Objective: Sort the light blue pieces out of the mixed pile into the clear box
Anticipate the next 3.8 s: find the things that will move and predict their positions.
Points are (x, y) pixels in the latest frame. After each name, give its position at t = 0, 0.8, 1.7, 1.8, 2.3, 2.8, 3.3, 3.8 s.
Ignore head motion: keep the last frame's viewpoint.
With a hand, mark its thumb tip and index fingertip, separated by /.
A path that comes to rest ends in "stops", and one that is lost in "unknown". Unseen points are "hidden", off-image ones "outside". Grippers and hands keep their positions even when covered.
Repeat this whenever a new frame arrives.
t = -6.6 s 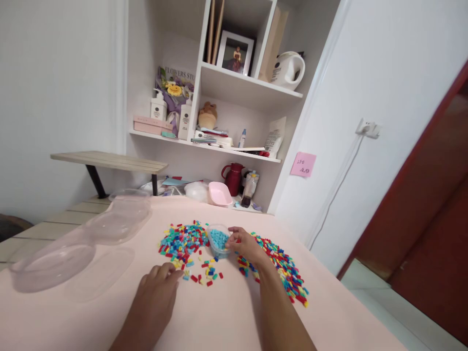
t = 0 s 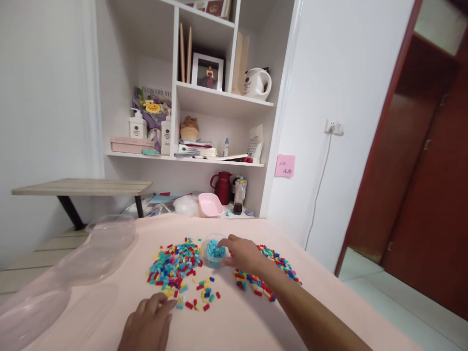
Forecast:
right hand: (223, 263)/(219, 248) (232, 258)/(213, 248) (194, 294)/(185, 292) (194, 292)/(187, 290) (217, 245)/(212, 239) (196, 270)/(189, 273) (192, 292)/(179, 295) (190, 294)/(180, 298)

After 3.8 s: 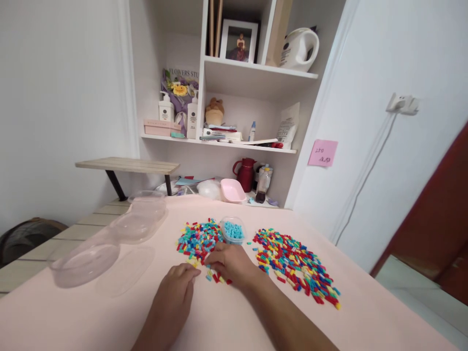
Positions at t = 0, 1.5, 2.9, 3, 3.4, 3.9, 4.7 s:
left hand: (192, 278)/(204, 276) (184, 278)/(196, 271) (186, 287)/(203, 266) (185, 289)/(204, 270) (177, 286)/(191, 259) (181, 296)/(207, 267) (184, 294)/(207, 276)
right hand: (214, 265)/(205, 267) (213, 282)/(203, 278) (210, 268)/(195, 257) (214, 265)/(201, 266) (225, 251)/(211, 247) (218, 262)/(202, 254) (226, 265)/(218, 262)

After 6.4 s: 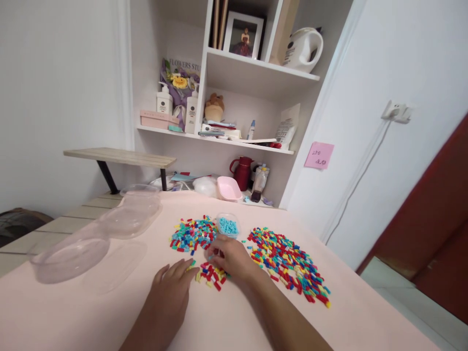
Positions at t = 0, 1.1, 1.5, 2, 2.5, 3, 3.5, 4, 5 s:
right hand: (214, 261)/(209, 258) (215, 252)/(199, 243) (216, 252)/(204, 252) (217, 246)/(208, 242) (220, 248)/(211, 250) (221, 248)/(208, 241) (210, 248)/(205, 249) (216, 256)/(209, 258) (215, 257)/(210, 254)

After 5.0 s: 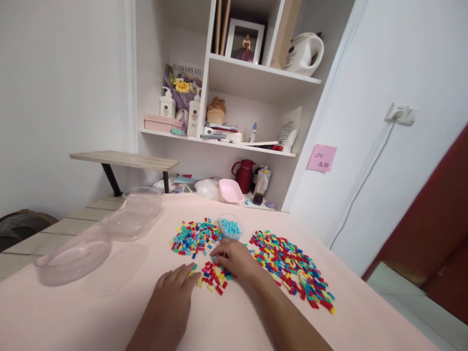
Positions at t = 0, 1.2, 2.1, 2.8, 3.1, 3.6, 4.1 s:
small bunch of mixed-color pieces: (214, 276) (214, 276) (214, 276) (214, 276) (206, 279) (257, 261) hidden
left hand: (179, 296)/(201, 276) (180, 295)/(201, 275) (177, 295)/(199, 277) (185, 291)/(199, 271) (163, 269)/(170, 256) (171, 277)/(177, 266) (171, 258)/(181, 253)
right hand: (216, 260)/(211, 258) (212, 250)/(203, 248) (213, 255)/(209, 253) (234, 227)/(226, 224) (186, 278)/(183, 264) (240, 256)/(237, 258) (236, 246)/(225, 247)

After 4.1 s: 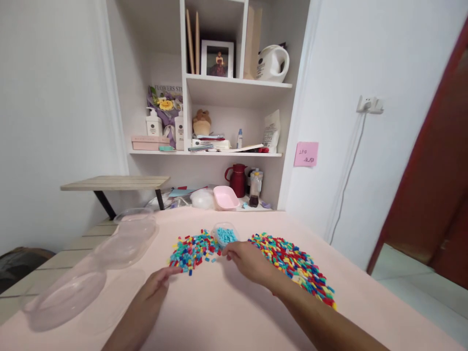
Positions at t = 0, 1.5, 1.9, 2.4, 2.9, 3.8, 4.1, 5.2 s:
left hand: (168, 278)/(179, 271) (189, 275)/(205, 264) (191, 273)/(208, 264) (195, 267)/(207, 264) (190, 265)/(202, 263) (190, 266)/(202, 266) stops
right hand: (233, 255)/(223, 257) (219, 264)/(209, 264) (224, 267)/(218, 271) (218, 277)/(210, 267) (213, 273)/(209, 267) (220, 266)/(210, 265) (219, 269)/(214, 267) (237, 260)/(226, 260)

